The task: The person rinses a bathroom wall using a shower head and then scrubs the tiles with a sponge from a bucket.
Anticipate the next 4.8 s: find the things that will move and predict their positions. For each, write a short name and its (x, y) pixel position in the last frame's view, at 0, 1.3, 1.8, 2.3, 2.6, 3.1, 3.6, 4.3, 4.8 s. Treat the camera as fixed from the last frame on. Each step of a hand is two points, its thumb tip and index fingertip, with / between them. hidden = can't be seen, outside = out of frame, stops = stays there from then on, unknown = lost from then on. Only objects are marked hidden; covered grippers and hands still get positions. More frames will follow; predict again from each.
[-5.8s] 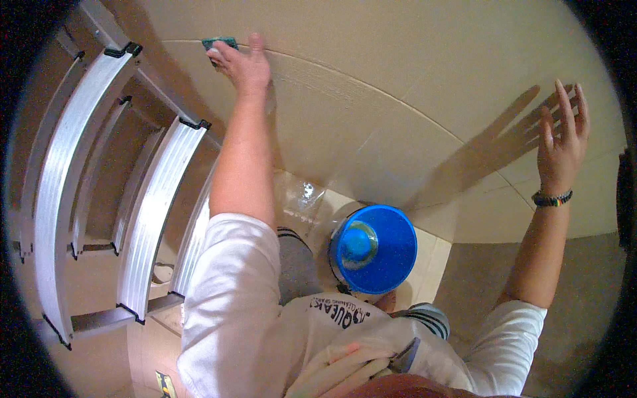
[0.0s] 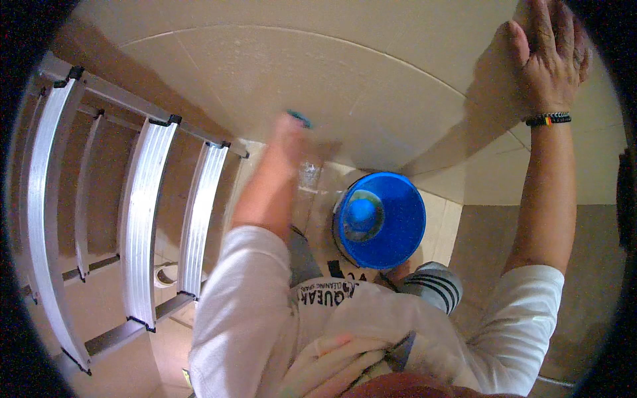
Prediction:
green scouring sponge: (300, 119) (226, 76) (214, 55) (392, 70) (343, 46) (345, 52) (463, 94) (387, 68) (506, 112)
left hand: (284, 113)/(282, 112) (268, 88)/(232, 76) (275, 59)/(237, 54) (410, 122)/(410, 78) (362, 100)/(368, 61) (300, 104)/(319, 74) (165, 144)/(144, 122) (164, 143)/(146, 116) (300, 181)/(291, 156)

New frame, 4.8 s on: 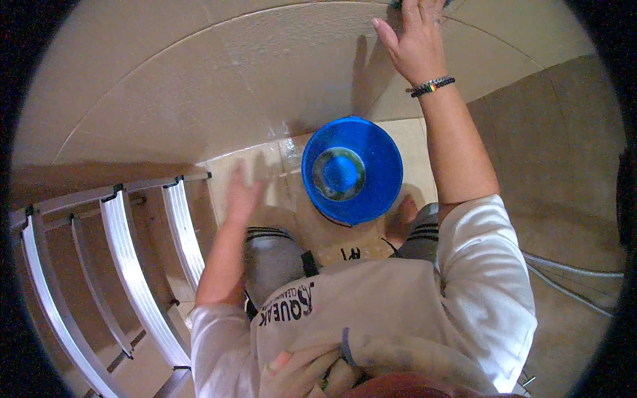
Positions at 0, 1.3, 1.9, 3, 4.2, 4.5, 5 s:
green scouring sponge: (418, 3) (398, 64) (374, 70) (330, 99) (280, 102) (281, 41) outside
left hand: (254, 183)/(236, 164) (132, 218)/(107, 210) (131, 222)/(106, 208) (126, 222)/(103, 208) (130, 219)/(105, 204) (129, 223)/(104, 209) (129, 223)/(105, 210)
right hand: (380, 23)/outside (371, 63)/(395, 57) (346, 69)/(365, 61) (345, 116)/(327, 108) (302, 118)/(282, 106) (289, 77)/(271, 53) (274, 28)/outside

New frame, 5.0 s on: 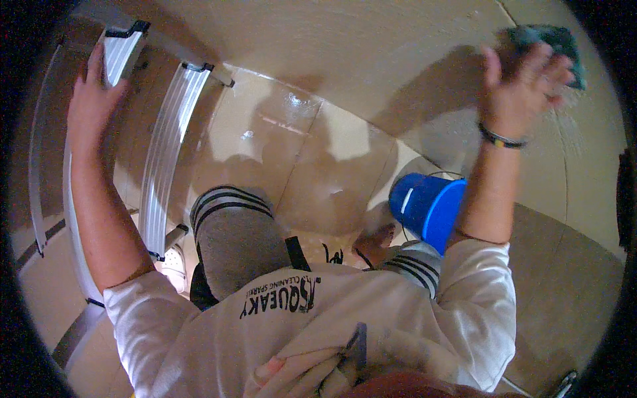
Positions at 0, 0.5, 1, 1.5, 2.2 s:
green scouring sponge: (546, 54) (531, 58) (506, 115) (446, 135) (453, 140)
right hand: (489, 46)/(538, 43) (467, 61)/(506, 44) (478, 127)/(504, 112) (458, 136)/(453, 132) (451, 132)/(441, 130)

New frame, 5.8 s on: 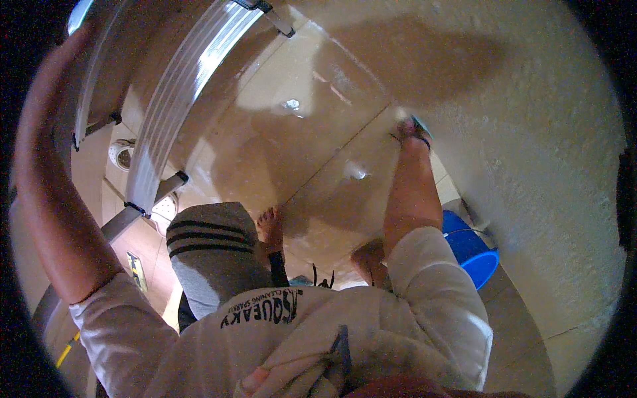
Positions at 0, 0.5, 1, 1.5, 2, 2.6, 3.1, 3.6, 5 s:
green scouring sponge: (419, 125) (462, 182) (453, 159) (471, 120) (527, 210) (499, 177) (487, 162) (505, 223) (523, 209)
left hand: (76, 52)/(78, 57) (82, 54)/(75, 40) unknown
right hand: (413, 115)/(413, 116) (453, 175)/(460, 174) (461, 157)/(453, 151) (485, 139)/(475, 131) (502, 197)/(534, 205) (460, 179)/(496, 165) (467, 177)/(480, 154) (500, 195)/(513, 217) (503, 187)/(519, 206)

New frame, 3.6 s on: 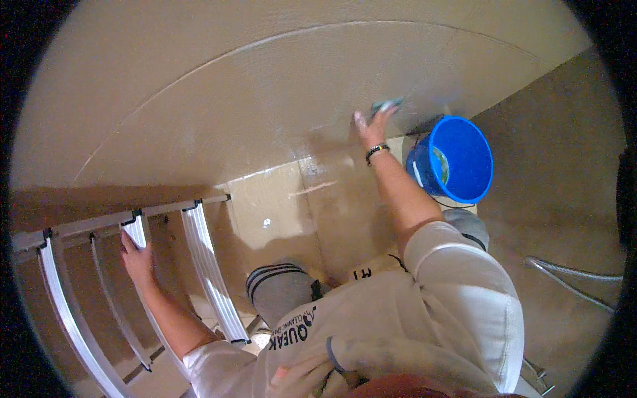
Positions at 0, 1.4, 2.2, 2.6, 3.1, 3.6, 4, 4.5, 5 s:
green scouring sponge: (386, 106) (376, 88) (365, 100) (411, 31) (415, 15) (411, 115) (423, 130) (541, 206) (618, 229)
left hand: (147, 242)/(120, 231) (145, 251)/(120, 238) (149, 243)/(123, 235) (151, 232)/(124, 226) (150, 243)/(127, 232) (148, 241)/(122, 233) (166, 254)/(136, 241) (163, 327)/(139, 305) unknown
right hand: (356, 111)/(385, 98) (351, 107)/(372, 92) (347, 121)/(367, 96) (383, 45)/(416, 22) (402, 33)/(420, 12) (413, 125)/(414, 112) (427, 144)/(419, 136) (542, 201)/(535, 181) unknown

